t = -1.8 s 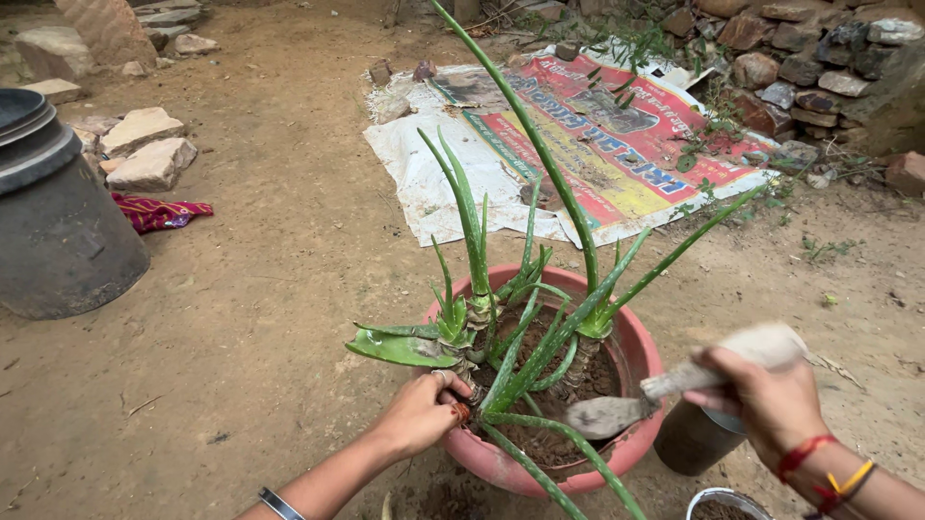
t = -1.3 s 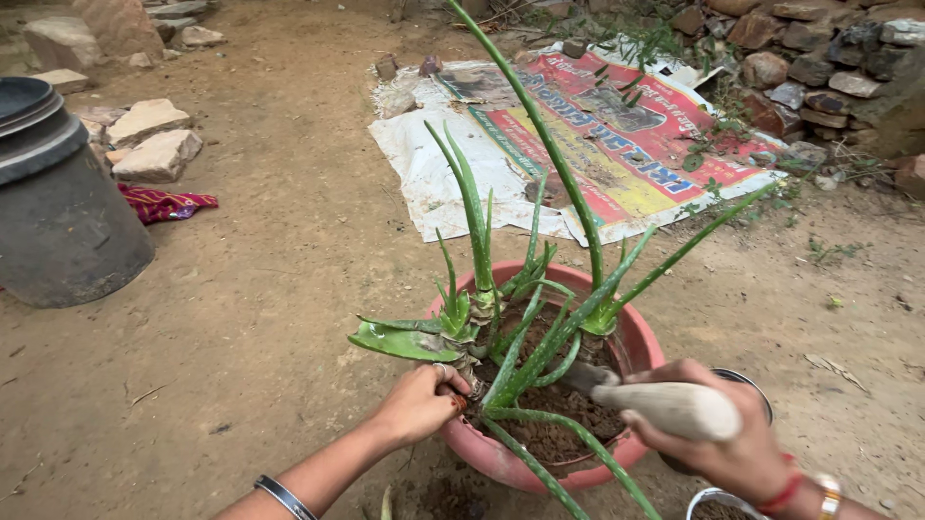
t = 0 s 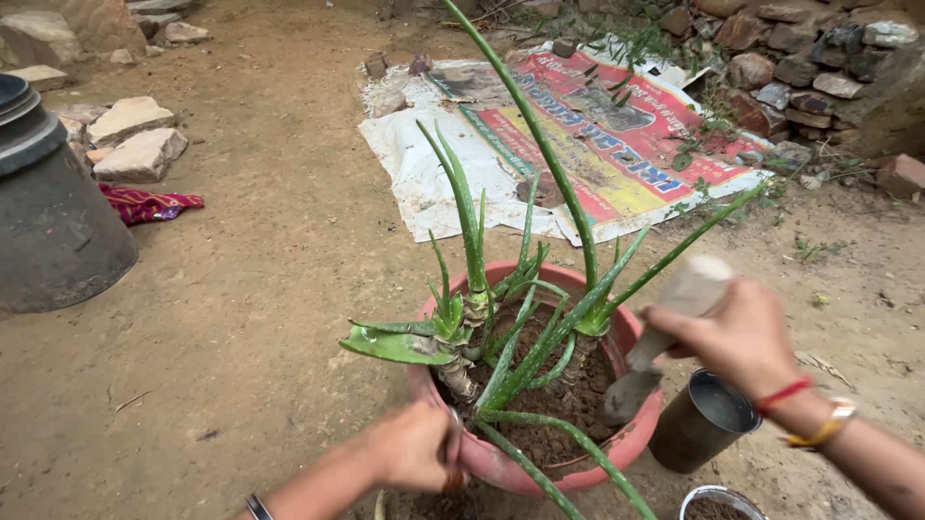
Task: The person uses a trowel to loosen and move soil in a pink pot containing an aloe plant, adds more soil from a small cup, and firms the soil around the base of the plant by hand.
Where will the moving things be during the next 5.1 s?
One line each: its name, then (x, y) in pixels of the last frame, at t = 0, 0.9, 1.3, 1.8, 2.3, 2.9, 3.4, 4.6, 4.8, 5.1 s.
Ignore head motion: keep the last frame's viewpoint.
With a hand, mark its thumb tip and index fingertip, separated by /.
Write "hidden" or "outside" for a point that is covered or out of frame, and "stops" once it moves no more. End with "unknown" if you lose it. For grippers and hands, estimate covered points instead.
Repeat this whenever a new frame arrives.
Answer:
wooden-handled trowel: (653, 344) (675, 354) (659, 348) (675, 382) (663, 427) (750, 341) (701, 314) (649, 305) (648, 300) (630, 311)
left hand: (459, 474)/(440, 464) (477, 483)/(459, 479) (487, 487)/(461, 478) (486, 490)/(462, 479) (455, 446)/(421, 448) (458, 402)/(413, 405) (503, 396)/(479, 398) (488, 315)/(487, 282) (491, 300)/(492, 273) (492, 277)/(493, 254)
right hand: (646, 313)/(666, 314) (692, 309)/(702, 322) (656, 311)/(668, 313) (715, 349)/(717, 351) (695, 458)/(692, 395) (731, 390)/(709, 351) (734, 327)/(729, 289) (644, 312)/(654, 294) (657, 311)/(670, 286) (641, 324)/(646, 295)

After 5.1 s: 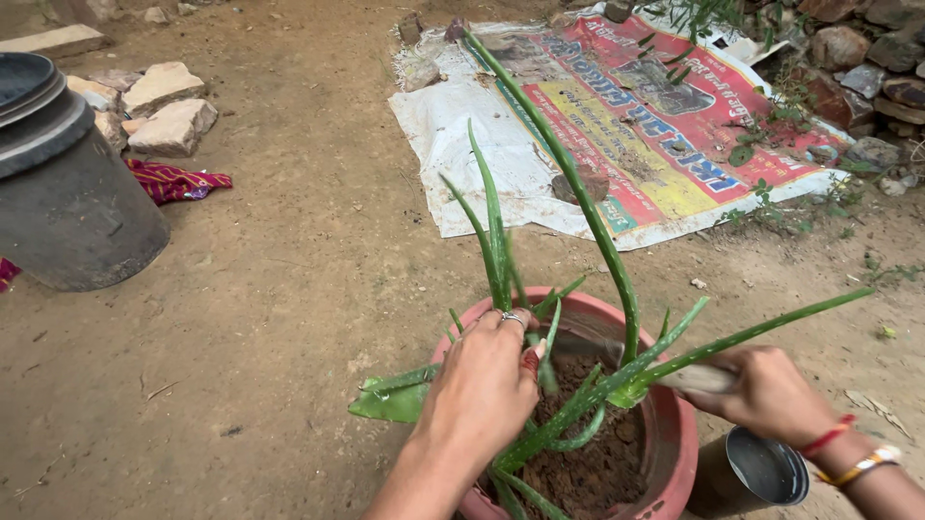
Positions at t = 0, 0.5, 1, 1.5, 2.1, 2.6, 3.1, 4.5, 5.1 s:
wooden-handled trowel: (672, 374) (666, 376) (724, 372) (871, 283) (701, 174) (351, 189) (374, 258) (497, 336) (485, 323)
left hand: (520, 357)/(523, 324) (487, 346)/(503, 305) (454, 325)/(465, 276) (470, 373)/(471, 380) (423, 359)/(431, 327) (443, 369)/(452, 360) (433, 372)/(436, 367) (436, 389)/(442, 376) (435, 389)/(442, 372)
right hand: (685, 394)/(693, 357) (691, 405)/(701, 371) (758, 380)/(776, 345) (727, 373)/(740, 340) (743, 254)/(757, 190) (400, 262)/(380, 215) (415, 311)/(400, 264) (492, 362)/(484, 335) (481, 343)/(479, 317)

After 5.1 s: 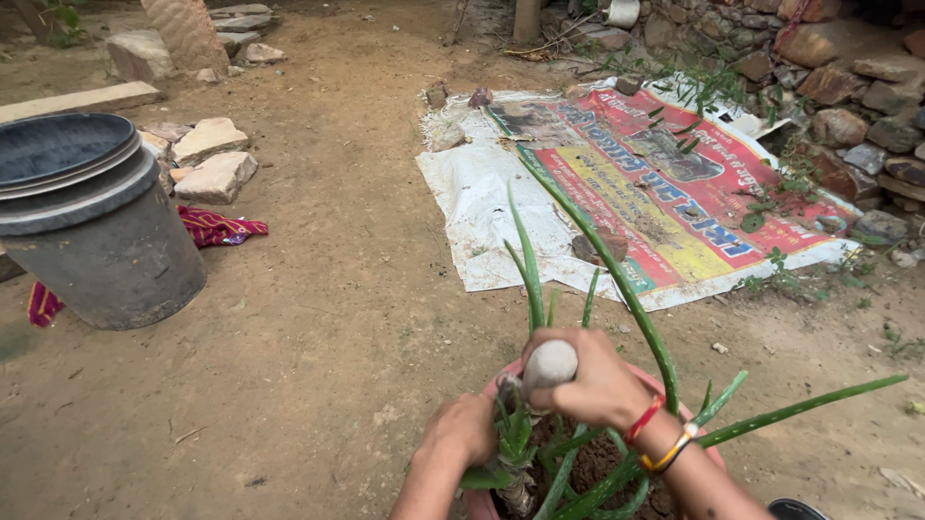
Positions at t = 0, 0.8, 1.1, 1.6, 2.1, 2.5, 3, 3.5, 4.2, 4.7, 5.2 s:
wooden-handled trowel: (538, 376) (651, 371) (591, 407) (594, 440) (612, 457) (587, 475) (606, 452) (610, 450) (576, 420) (596, 409) (712, 392)
left hand: (479, 438)/(484, 422) (479, 427)/(484, 414) (478, 427)/(480, 413) (470, 422)/(475, 413) (476, 419)/(483, 416) (474, 417)/(483, 410) (476, 418)/(481, 411) (479, 421)/(488, 414) (477, 421)/(486, 418) (476, 418)/(482, 413) (583, 435)/(620, 360)
right hand: (535, 395)/(531, 369) (666, 383)/(657, 358) (604, 420)/(593, 387) (614, 470)/(591, 426) (629, 494)/(629, 456) (619, 509)/(612, 487) (616, 493)/(620, 453) (618, 483)/(612, 442) (581, 439)/(571, 410) (609, 421)/(600, 392) (724, 391)/(750, 364)

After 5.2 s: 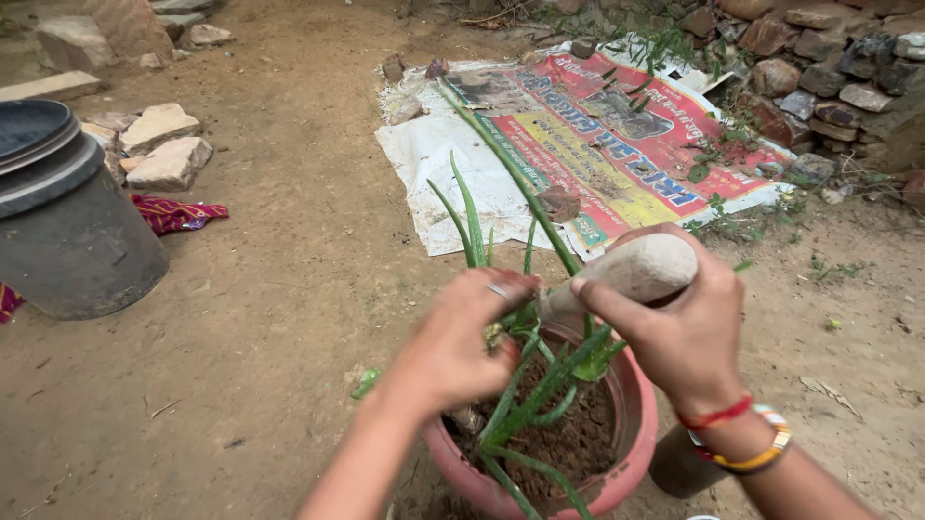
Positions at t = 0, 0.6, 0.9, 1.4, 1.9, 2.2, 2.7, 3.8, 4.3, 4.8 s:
wooden-handled trowel: (585, 289) (582, 378) outside outside outside outside outside outside stops
left hand: (493, 345)/(522, 279) (551, 393)/(550, 385) outside outside outside outside outside (476, 466)/(488, 460) (478, 424)/(488, 400) (497, 409)/(494, 389)
right hand: (593, 286)/(615, 262) (869, 391)/(732, 372) (600, 445)/(586, 442) (527, 445)/(533, 435) (551, 465)/(544, 462) (581, 503)/(571, 488) outside (527, 471)/(533, 464) (511, 458)/(528, 448) (499, 444)/(514, 432)

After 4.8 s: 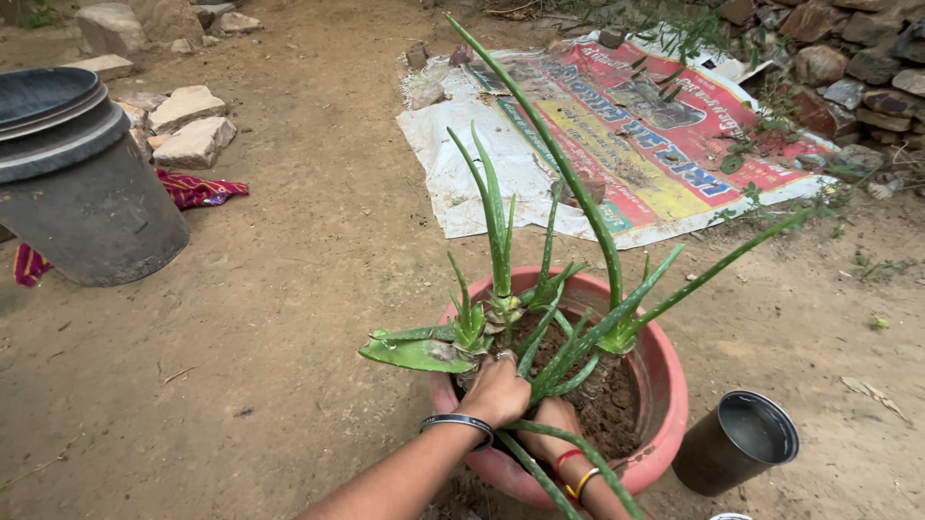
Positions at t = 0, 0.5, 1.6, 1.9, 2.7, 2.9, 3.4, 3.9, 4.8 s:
white plastic cup of soil: (731, 516) (731, 516) (731, 516) (731, 516) outside outside outside (798, 519) (821, 433)
left hand: (515, 382)/(512, 363) (516, 382)/(517, 361) (512, 369)/(528, 374) (526, 368)/(522, 379) (553, 395)/(577, 344) (642, 437)/(694, 395) (640, 443)/(655, 419) (660, 407)/(617, 418) (782, 500)/(701, 454)
right hand: (515, 420)/(531, 410) (572, 396)/(568, 405) (571, 406)/(562, 393) (702, 474)/(692, 482) outside outside outside (859, 491)/(815, 435) (889, 412)/(836, 372)

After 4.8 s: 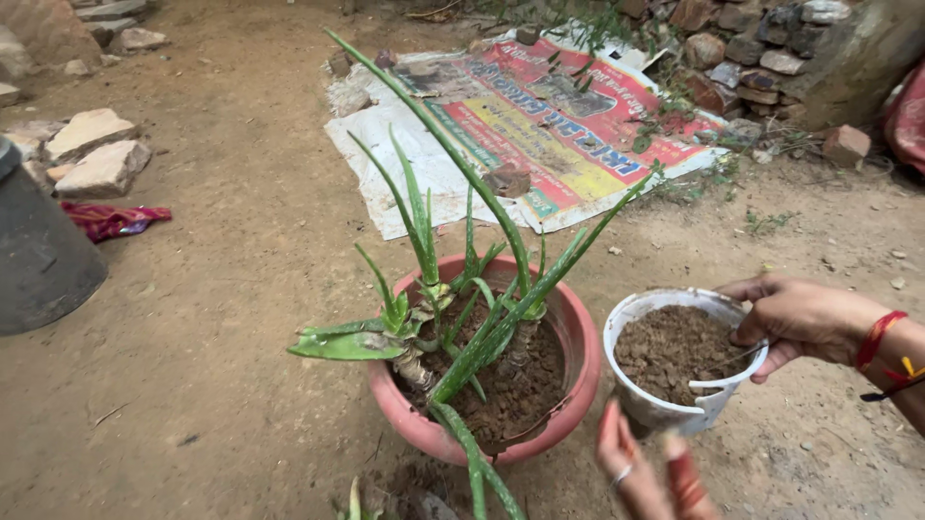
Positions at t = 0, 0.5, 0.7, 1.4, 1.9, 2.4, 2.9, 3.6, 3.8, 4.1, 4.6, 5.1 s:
white plastic cup of soil: (679, 360) (645, 375) (616, 379) (604, 388) (600, 387) (606, 396) (606, 406) (578, 402) (592, 407) (599, 403) (580, 408) (579, 385)
thin twig: (752, 350) (752, 350) (752, 350) (698, 373) hidden hidden hidden hidden hidden hidden hidden hidden
left hand: (657, 420)/(600, 396) (559, 377)/(624, 360) (538, 386)/(600, 364) (526, 393)/(583, 376) (522, 395)/(581, 374) (529, 400)/(587, 385) (530, 399)/(597, 383) (515, 408)/(575, 381) (532, 415)/(593, 386) (556, 424)/(618, 385) (552, 434)/(614, 393) (548, 411)/(602, 376)
right hand: (737, 337)/(702, 311) (684, 353)/(655, 326) (681, 335)/(671, 294) (755, 359)/(755, 370) (783, 418)/(760, 387) (630, 377)/(628, 367) (588, 381)/(566, 366) (698, 416)/(669, 377) (606, 369)/(589, 339) (604, 322)/(586, 315) (559, 334)/(565, 354) (586, 307)/(570, 321)

